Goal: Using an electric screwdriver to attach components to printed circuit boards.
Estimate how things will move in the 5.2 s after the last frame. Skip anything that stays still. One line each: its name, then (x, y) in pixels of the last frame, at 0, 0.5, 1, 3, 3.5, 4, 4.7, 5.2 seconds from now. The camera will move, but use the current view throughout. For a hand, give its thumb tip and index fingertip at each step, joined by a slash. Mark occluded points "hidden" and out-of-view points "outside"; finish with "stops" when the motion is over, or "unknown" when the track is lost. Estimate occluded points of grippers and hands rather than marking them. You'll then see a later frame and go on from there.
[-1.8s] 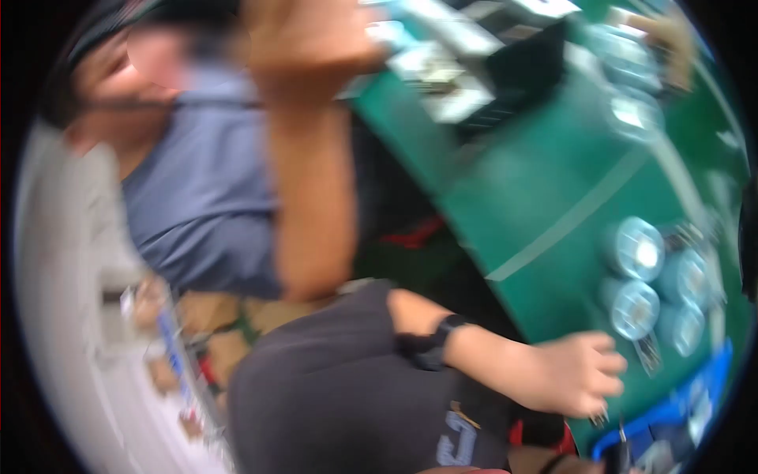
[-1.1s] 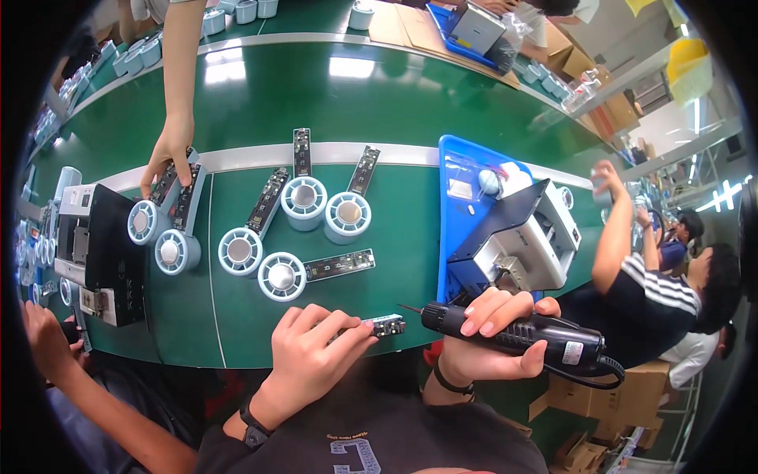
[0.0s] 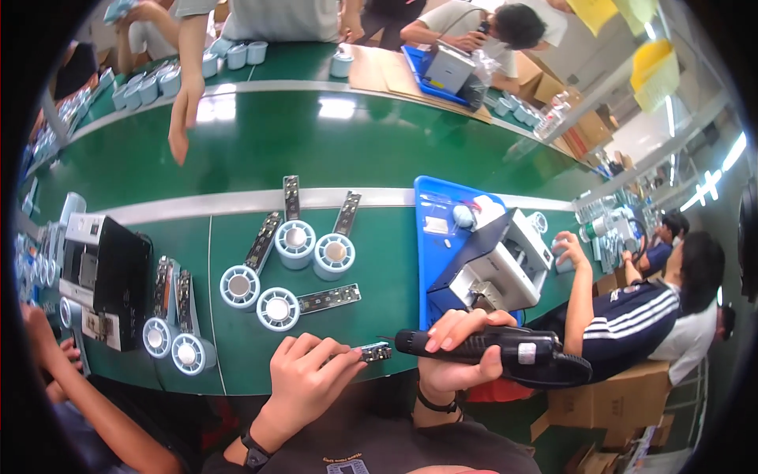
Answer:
black electric screwdriver: (486, 347) (496, 375) (449, 370) hidden (450, 310) (469, 344) (480, 346) (473, 349)
light blue handheld fan with exposed circuit board: (355, 353) (355, 353) (376, 348) (383, 347) (390, 351) (339, 361) stops
left hand: (358, 363)/(355, 357) (357, 358)/(353, 354) (379, 356)/(363, 353) (378, 360)/(358, 360) (378, 365)/(362, 366) (340, 371)/(347, 350) stops
right hand: (505, 355)/(494, 313) (507, 371)/(503, 337) (534, 368)/(507, 346) unknown

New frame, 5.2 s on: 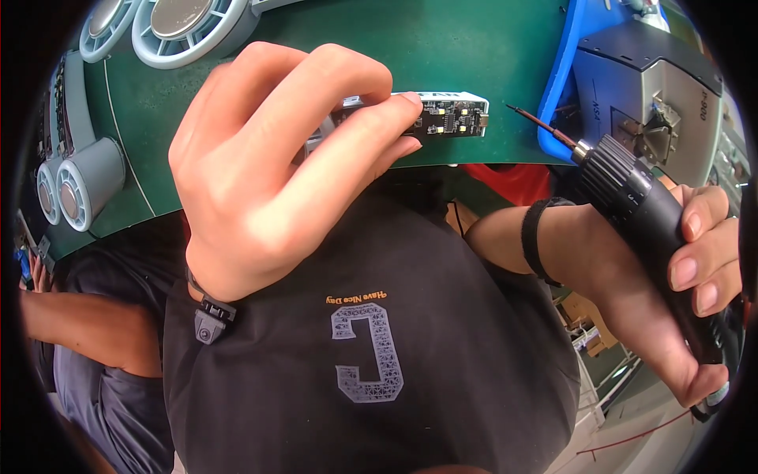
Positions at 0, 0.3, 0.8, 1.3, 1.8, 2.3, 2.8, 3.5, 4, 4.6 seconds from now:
black electric screwdriver: (654, 237) (636, 224) (619, 225) (633, 213) (707, 233) (644, 268) (615, 250) (691, 276) (705, 233) (619, 226)
light blue handheld fan with exposed circuit board: (373, 118) (374, 120) (369, 123) (385, 120) (403, 106) (384, 111) (386, 122) (418, 111) (419, 116) (422, 121)
left hand: (368, 132)/(399, 94) (371, 127)/(402, 94) (374, 131)/(399, 96) (382, 136)/(414, 102) (392, 126)/(422, 93) (385, 125)/(422, 88) (382, 127)/(412, 93) (403, 130)/(444, 99) (411, 132)/(437, 70) (415, 121)/(422, 49)

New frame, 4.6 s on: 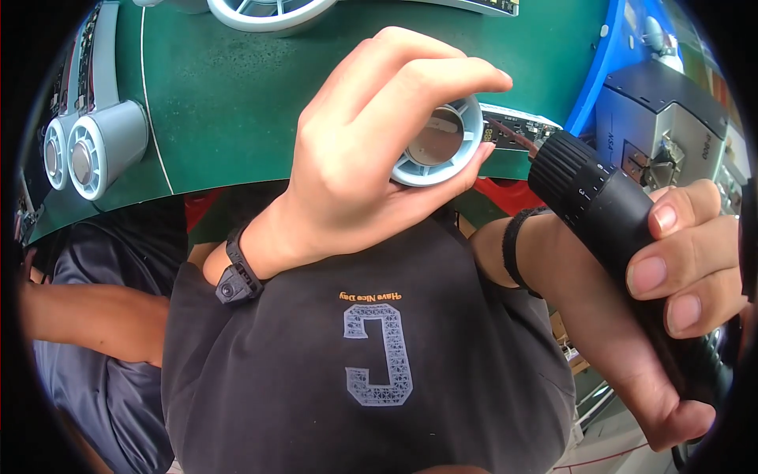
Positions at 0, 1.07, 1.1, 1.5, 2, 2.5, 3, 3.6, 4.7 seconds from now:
black electric screwdriver: (628, 243) (640, 243) (640, 243) (640, 243) (693, 290) (701, 259) (640, 290) (605, 284) (620, 360)
light blue handheld fan with exposed circuit board: (474, 134) (474, 131) (473, 130) (472, 129) (467, 131) (467, 127) (480, 134) (479, 134) (428, 18)
left hand: (460, 132)/(492, 71) (464, 128)/(499, 60) (464, 128)/(499, 62) (461, 128)/(495, 62) (456, 141)/(490, 87) (458, 132)/(491, 84) (464, 142)/(506, 83) (465, 134)/(502, 90) (440, 61)/(489, 16)

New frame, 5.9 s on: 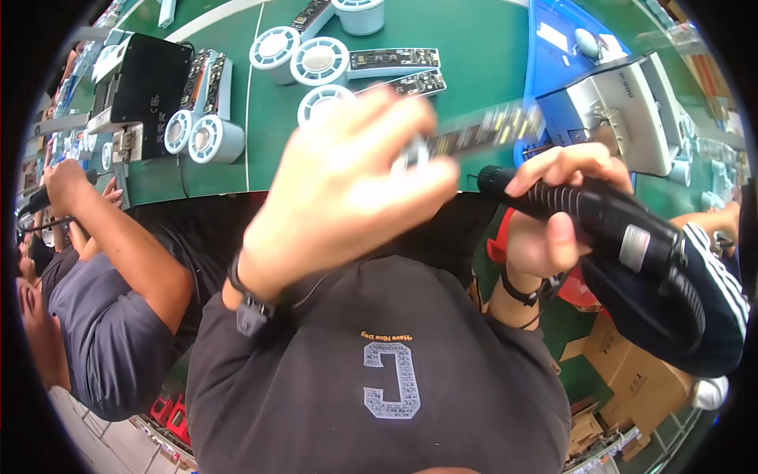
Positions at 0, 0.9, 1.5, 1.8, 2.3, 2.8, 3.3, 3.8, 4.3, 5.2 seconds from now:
black electric screwdriver: (592, 216) (673, 165) (678, 194) (664, 139) (582, 190) (569, 179) (573, 171) (578, 171) (681, 173) (583, 213)
light blue handheld fan with exposed circuit board: (429, 148) (401, 173) (411, 176) (407, 172) (426, 173) (425, 172) (427, 170) (432, 169) (417, 173) (431, 172)
left hand: (423, 186)/(431, 164) (416, 180)/(422, 158) (417, 179)/(426, 155) (414, 176)/(425, 153) (426, 174)/(436, 149) (428, 174)/(437, 149) (432, 172)/(437, 148) (434, 173)/(443, 148) (426, 177)/(434, 153) (432, 180)/(439, 153)
right hand: (586, 215)/(611, 139) (735, 177)/(681, 142) unknown

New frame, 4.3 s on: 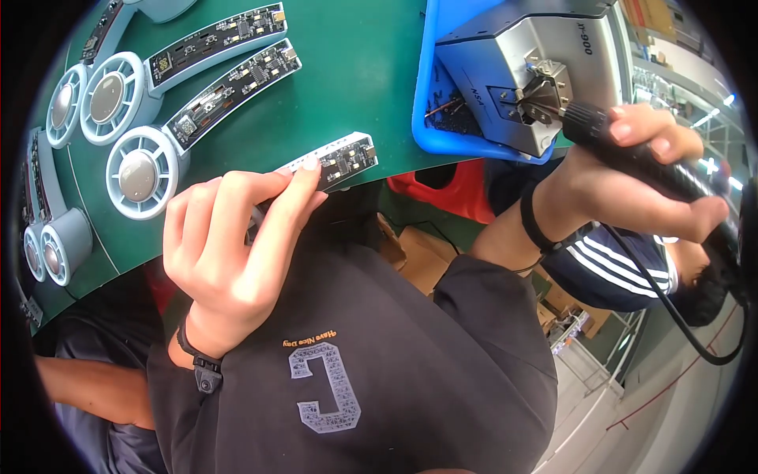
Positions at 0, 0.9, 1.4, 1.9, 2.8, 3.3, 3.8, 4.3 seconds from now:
black electric screwdriver: (646, 164) (530, 242) (528, 245) (517, 237) (625, 236) (636, 118) (515, 229) (468, 218)
light blue handheld fan with exposed circuit board: (290, 184) (301, 177) (299, 176) (303, 179) (280, 176) (289, 180) (305, 179) (308, 178)
left hand: (303, 190)/(304, 162) (311, 189)/(311, 159) (312, 188)/(309, 157) (307, 186)/(309, 161) (293, 174)/(298, 159) (306, 170)/(280, 131) (320, 181)/(289, 141) (314, 185)/(299, 141)
right hand: (720, 200)/(677, 127) (608, 406)/(650, 236) (616, 403)/(647, 231) (605, 395)/(628, 229) (675, 357)/(688, 236) (724, 174)/(669, 107) (643, 380)/(660, 243) (629, 405)/(581, 288)

